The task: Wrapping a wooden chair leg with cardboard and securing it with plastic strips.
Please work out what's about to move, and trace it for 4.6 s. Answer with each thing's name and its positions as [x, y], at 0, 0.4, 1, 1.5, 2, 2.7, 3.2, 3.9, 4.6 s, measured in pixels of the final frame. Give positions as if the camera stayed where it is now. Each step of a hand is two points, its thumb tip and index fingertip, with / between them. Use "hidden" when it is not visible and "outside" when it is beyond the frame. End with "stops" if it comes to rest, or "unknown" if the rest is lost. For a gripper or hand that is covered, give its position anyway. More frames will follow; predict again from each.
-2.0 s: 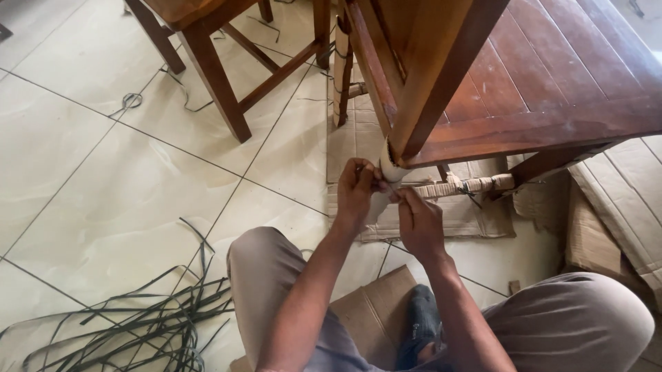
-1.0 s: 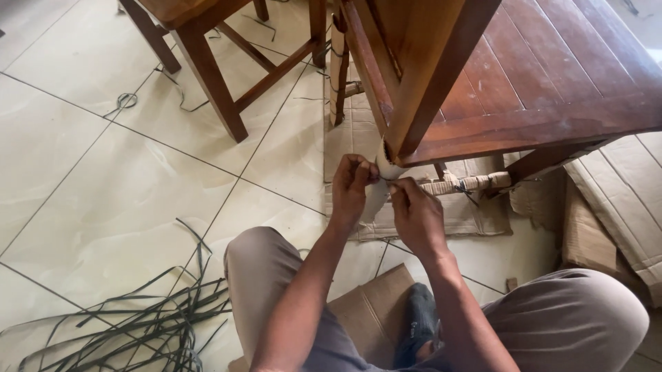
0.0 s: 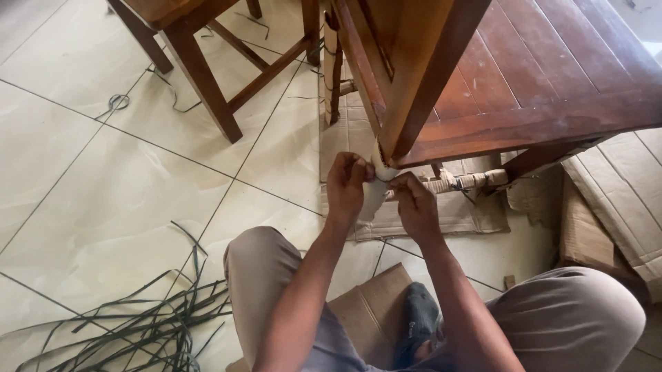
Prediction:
left hand: [360, 160]/[363, 161] [359, 165]/[362, 168] [382, 178]/[366, 171] [381, 178]/[368, 176] [380, 179]/[376, 177] [382, 181]/[384, 176] [382, 180]/[381, 178] stops

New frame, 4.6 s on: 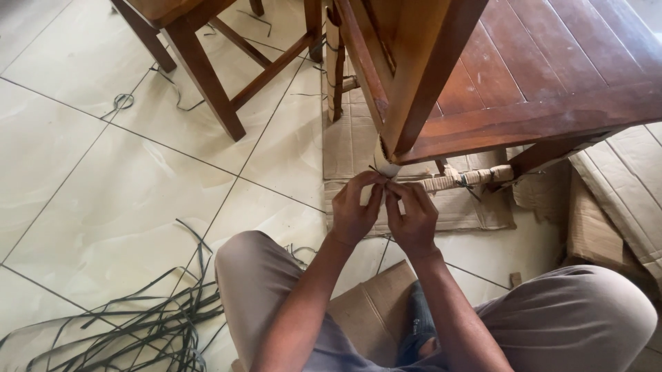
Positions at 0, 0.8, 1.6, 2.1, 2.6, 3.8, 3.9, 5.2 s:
right hand: [390, 190]/[387, 187] [390, 186]/[386, 186] [395, 186]/[397, 189] [397, 191]/[398, 192] [395, 186]/[395, 186] [407, 187]/[403, 190] [408, 186]/[404, 189] [390, 189]/[395, 185]

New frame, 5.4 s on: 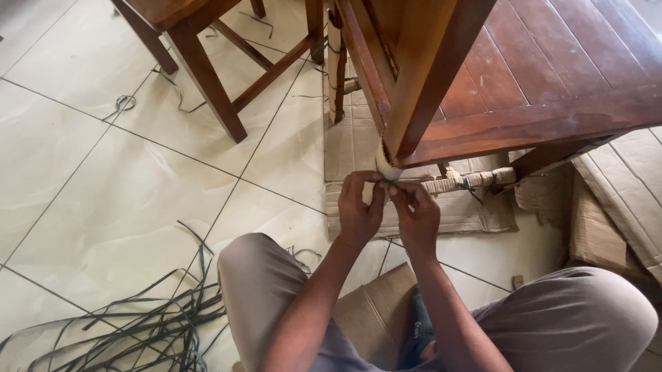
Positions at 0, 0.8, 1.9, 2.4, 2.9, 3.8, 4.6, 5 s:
right hand: [392, 190]/[394, 187] [397, 189]/[399, 186] [402, 197]/[400, 202] [404, 196]/[404, 200] [402, 196]/[401, 199] [387, 189]/[399, 185] [394, 185]/[396, 188] [403, 185]/[402, 193]

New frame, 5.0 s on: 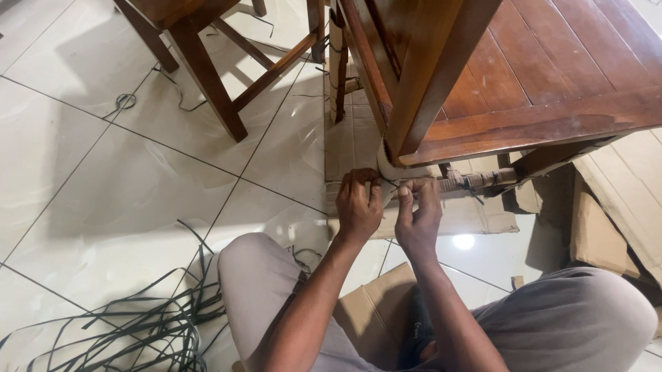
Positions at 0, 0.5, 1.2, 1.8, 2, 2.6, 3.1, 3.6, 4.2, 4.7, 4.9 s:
left hand: [380, 179]/[378, 179] [378, 180]/[379, 178] [378, 179]/[379, 177] [377, 177]/[376, 174] [379, 182]/[375, 164] [395, 184]/[382, 145] [392, 186]/[376, 144] [363, 215]/[354, 198] [311, 249]/[307, 234] [285, 265]/[284, 257] [284, 268]/[283, 260]
right hand: [405, 186]/[403, 193] [392, 194]/[399, 188] [396, 196]/[398, 200] [401, 198]/[402, 202] [405, 195]/[404, 196] [414, 189]/[443, 160] [411, 192]/[435, 164] [374, 228]/[387, 204] [341, 257]/[345, 237] [330, 283]/[325, 271] [334, 288]/[327, 269]

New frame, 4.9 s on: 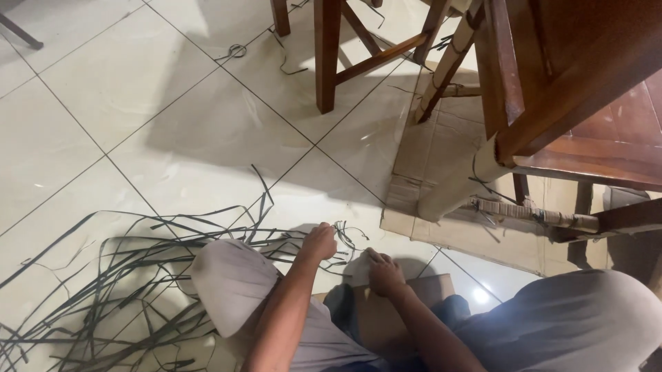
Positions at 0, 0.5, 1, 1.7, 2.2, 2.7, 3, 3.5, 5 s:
short dark plastic strip: [339, 232] [360, 238] [355, 224] [346, 221] [352, 221] [341, 216] hidden hidden hidden
left hand: [331, 242]/[330, 235] [360, 236]/[348, 247] [352, 216]/[351, 220] [344, 213]/[343, 214] [344, 204]/[346, 207] [338, 205]/[341, 206] [318, 220]/[316, 214] [292, 214]/[294, 208] [307, 264]/[304, 260]
right hand: [371, 277]/[368, 258] [369, 247]/[364, 242] [375, 256]/[369, 254] [374, 267]/[371, 267] [371, 265]/[372, 262] [371, 266]/[371, 265] [365, 260]/[365, 258] [350, 278]/[350, 273] [366, 262]/[372, 261]

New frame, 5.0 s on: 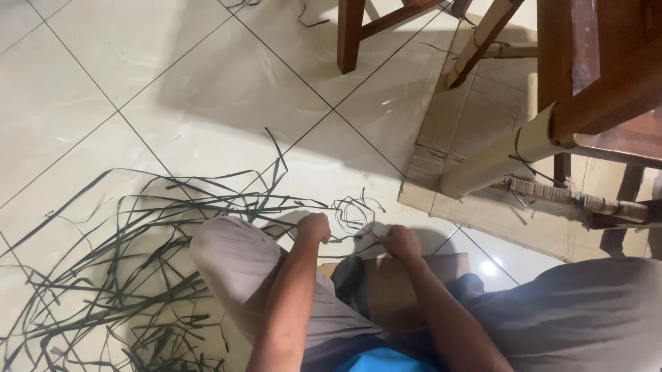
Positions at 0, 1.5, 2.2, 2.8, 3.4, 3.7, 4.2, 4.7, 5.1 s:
thin dark plastic strip: [344, 211] [344, 211] [347, 205] [352, 180] [403, 201] [427, 204] [472, 217] [497, 243] [540, 196]
left hand: [322, 237]/[320, 233] [339, 221]/[342, 218] [335, 221]/[333, 223] [351, 192]/[349, 188] [390, 183]/[387, 180] [390, 171]/[386, 172] [460, 213]/[455, 211] [471, 193]/[455, 167] [497, 189]/[491, 154]
right hand: [383, 238]/[390, 237] [377, 249]/[370, 237] [382, 238]/[378, 227] [388, 242]/[385, 238] [413, 213]/[400, 224] [457, 230]/[445, 235] [473, 223]/[481, 215] [528, 243]/[524, 250] [537, 192]/[535, 187]

